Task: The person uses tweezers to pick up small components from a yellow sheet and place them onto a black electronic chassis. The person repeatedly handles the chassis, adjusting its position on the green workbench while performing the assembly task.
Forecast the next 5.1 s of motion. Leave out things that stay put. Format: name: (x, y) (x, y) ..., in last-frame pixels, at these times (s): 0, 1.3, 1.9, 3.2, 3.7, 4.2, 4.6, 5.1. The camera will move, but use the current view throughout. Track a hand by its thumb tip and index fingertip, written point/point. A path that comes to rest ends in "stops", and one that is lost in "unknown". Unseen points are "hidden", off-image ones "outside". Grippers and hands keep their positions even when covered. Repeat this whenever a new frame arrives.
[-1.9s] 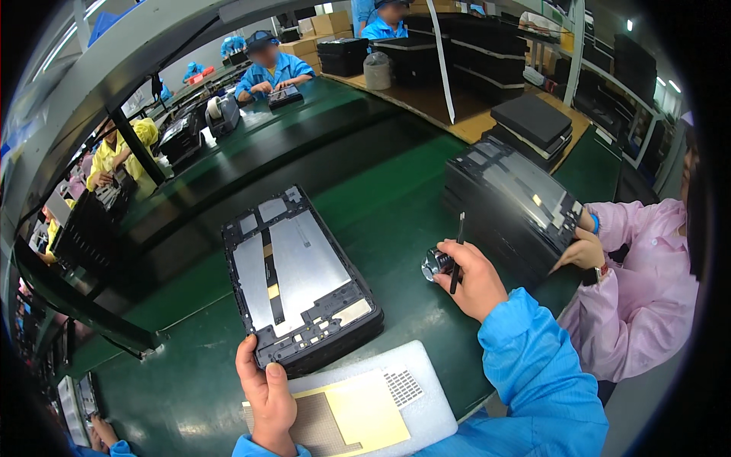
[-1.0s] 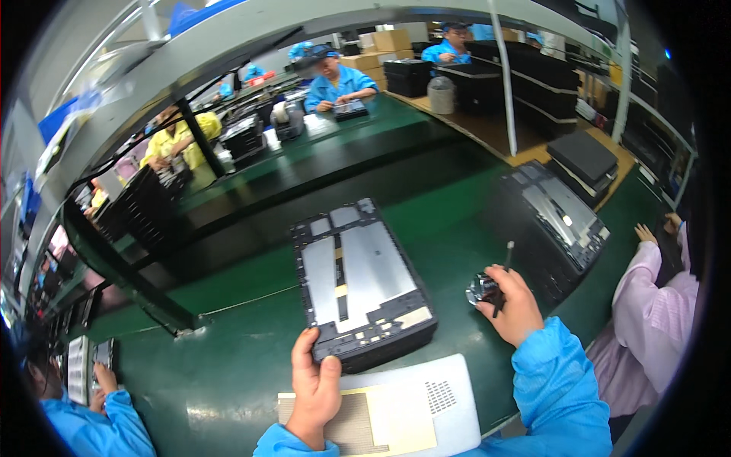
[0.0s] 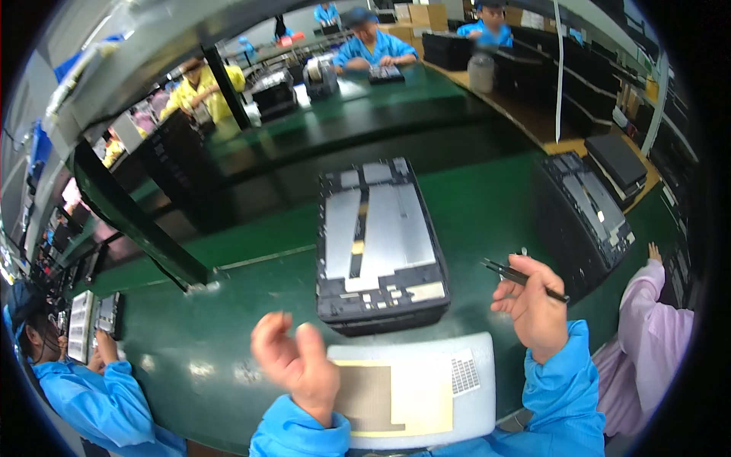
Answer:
black tweezers: (525, 280) (494, 326) (495, 323) (437, 387) (443, 389) (418, 275) (420, 274) (446, 387)
yellow sheet of adhesive pads: (383, 399) (372, 382) stops
left hand: (314, 333)/(291, 314) (443, 398)/(443, 359) (439, 397)/(439, 361) (379, 336)/(383, 306) (374, 336)/(374, 303) (368, 337)/(363, 309) (368, 337)/(365, 308) (369, 333)/(372, 298)
right hand: (532, 273)/(508, 266) (469, 343)/(476, 332) (476, 334)/(485, 325) (419, 404)/(430, 393) (418, 407)/(429, 398) (388, 287)/(403, 277) (385, 294)/(399, 284) (420, 409)/(429, 397)

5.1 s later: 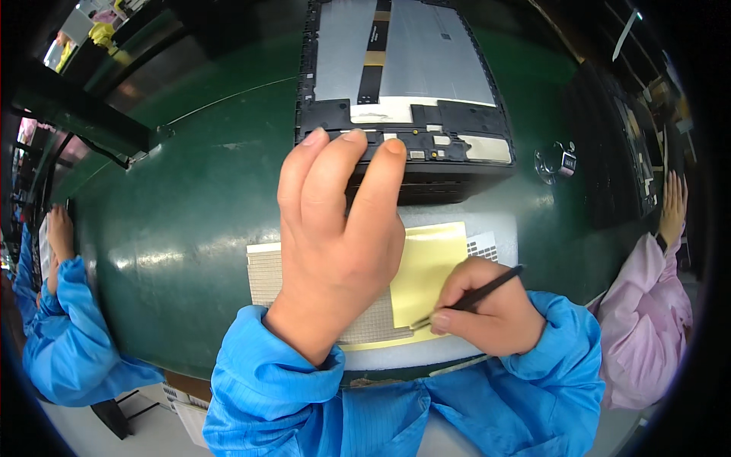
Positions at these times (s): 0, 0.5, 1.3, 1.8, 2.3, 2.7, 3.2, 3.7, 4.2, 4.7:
black tweezers: (469, 299) (520, 273) (547, 136) (529, 150) (542, 261) (527, 243) (459, 291) (500, 272) (475, 147) (525, 246)
black and silver tablet chassis: (400, 63) (400, 63) (400, 63) (392, 45) (167, 244) (131, 266) (131, 266) hidden hidden hidden
left hand: (371, 206)/(393, 148) (376, 212)/(392, 153) (384, 216)/(383, 158) (329, 161)/(308, 115) (217, 353)/(211, 296) (168, 309)/(180, 322) (394, 264)/(403, 246) (389, 249)/(386, 232) (364, 263)/(371, 289) (371, 249)/(384, 256)
right hand: (433, 326)/(445, 309) (478, 291)/(498, 275) (510, 131)/(522, 120) (504, 130)/(500, 115) (528, 307)/(482, 250) (507, 238)/(497, 241) (425, 314)/(437, 300) (463, 286)/(479, 270) (432, 156)/(452, 147) (471, 256)/(483, 241)

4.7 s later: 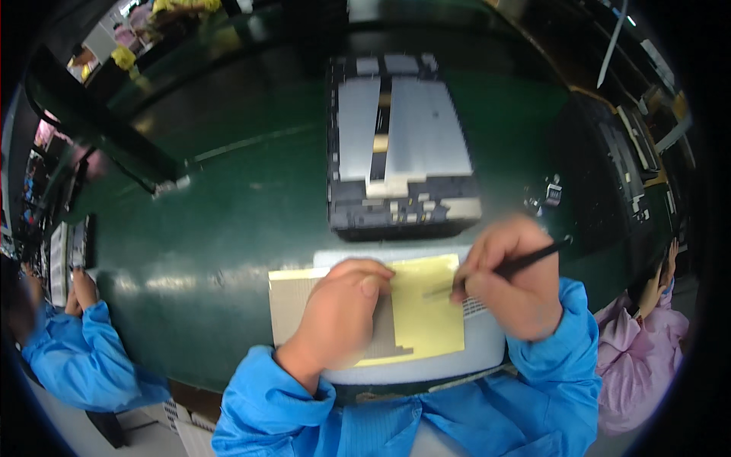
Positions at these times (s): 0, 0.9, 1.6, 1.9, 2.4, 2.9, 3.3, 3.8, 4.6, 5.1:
black tweezers: (503, 270) (507, 249) (501, 183) (494, 188) (496, 194) (493, 196) (477, 206) (490, 195) (514, 269) (508, 258)
left hand: (373, 278)/(384, 285) (379, 283)/(388, 281) (392, 290)/(395, 287) (393, 292)/(393, 289) (392, 293)/(392, 290) (392, 294)/(394, 292) (396, 296)/(393, 293) (397, 298)/(393, 292) (400, 315)/(403, 297) (412, 317)/(418, 286)
right hand: (454, 281)/(466, 268) (478, 254)/(497, 241) (467, 187)/(484, 180) (458, 194)/(475, 188) (451, 207)/(467, 198) (454, 208)/(467, 201) (441, 221)/(454, 212) (452, 208)/(466, 201) (489, 281)/(497, 271) (484, 267)/(491, 262)

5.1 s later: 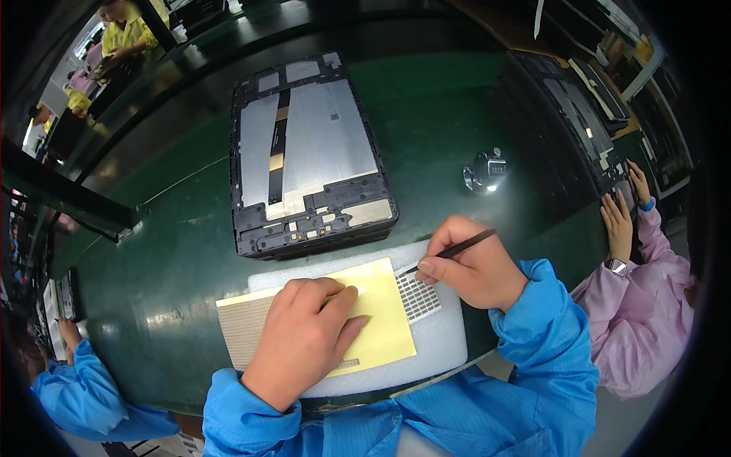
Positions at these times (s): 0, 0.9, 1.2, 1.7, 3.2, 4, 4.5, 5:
black tweezers: (450, 251) (452, 253) (450, 253) (455, 245) (417, 192) (393, 303) (404, 331) (407, 332)
black and silver tablet chassis: (306, 149) (306, 149) (306, 149) (306, 149) (301, 149) (170, 294) (140, 297) (140, 297)
left hand: (356, 326)/(354, 295) (375, 338)/(371, 297) (375, 336)/(370, 296) (377, 336)/(371, 297) (264, 225)/(256, 205) (188, 376)/(182, 340) (188, 343)/(192, 345) (333, 313)/(332, 295)
right hand: (423, 265)/(431, 258) (427, 272)/(433, 259) (425, 271)/(432, 261) (432, 257)/(441, 247) (382, 183)/(390, 161) (371, 350)/(335, 329) (378, 357)/(384, 342) (381, 354)/(388, 341)

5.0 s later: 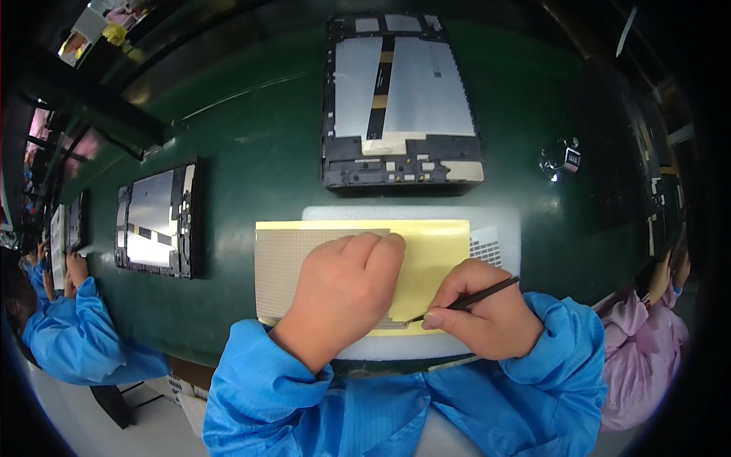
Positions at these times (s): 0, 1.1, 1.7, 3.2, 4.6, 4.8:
black tweezers: (464, 302) (454, 182) (457, 312) (493, 160) (492, 169) (492, 167)
left hand: (385, 268)/(390, 247) (384, 246)/(393, 227) (379, 241)/(386, 180) (358, 244)/(378, 190) stops
right hand: (431, 322)/(441, 309) (415, 192)/(432, 177) (421, 333)/(435, 321) (447, 173)/(463, 165) (448, 180)/(461, 171) (448, 180)/(461, 171)

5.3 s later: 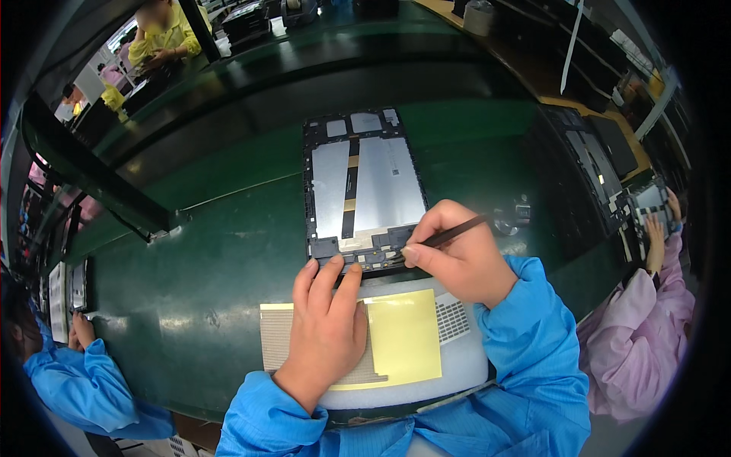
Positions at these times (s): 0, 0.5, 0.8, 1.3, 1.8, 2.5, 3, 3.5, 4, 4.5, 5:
black tweezers: (439, 239) (478, 285) (479, 285) (476, 284) (443, 246) (430, 268) (452, 230) (463, 236) (431, 280) (432, 335) (426, 347)
black and silver tablet chassis: (363, 187) (363, 187) (363, 187) (363, 187) (363, 187) (363, 187) (365, 192) (325, 203) (179, 322) (179, 313) (179, 313)
left hand: (349, 311)/(355, 270) (346, 311)/(353, 268) (347, 311)/(347, 268) (343, 310)/(342, 267) (351, 311)/(357, 274) (358, 312)/(372, 278) (329, 263)/(312, 241) (337, 329)/(321, 270) (199, 360)/(200, 348) (362, 337)/(359, 330) (335, 288)/(322, 270)
right hand: (410, 252)/(421, 243) (454, 296)/(462, 288) (452, 300)/(457, 290) (453, 294)/(462, 287) (413, 258)/(426, 250) (394, 272)/(404, 263) (433, 213)/(433, 202) (436, 247)/(439, 222) (413, 284)/(398, 280) (405, 358)/(415, 349) (399, 367)/(410, 357)

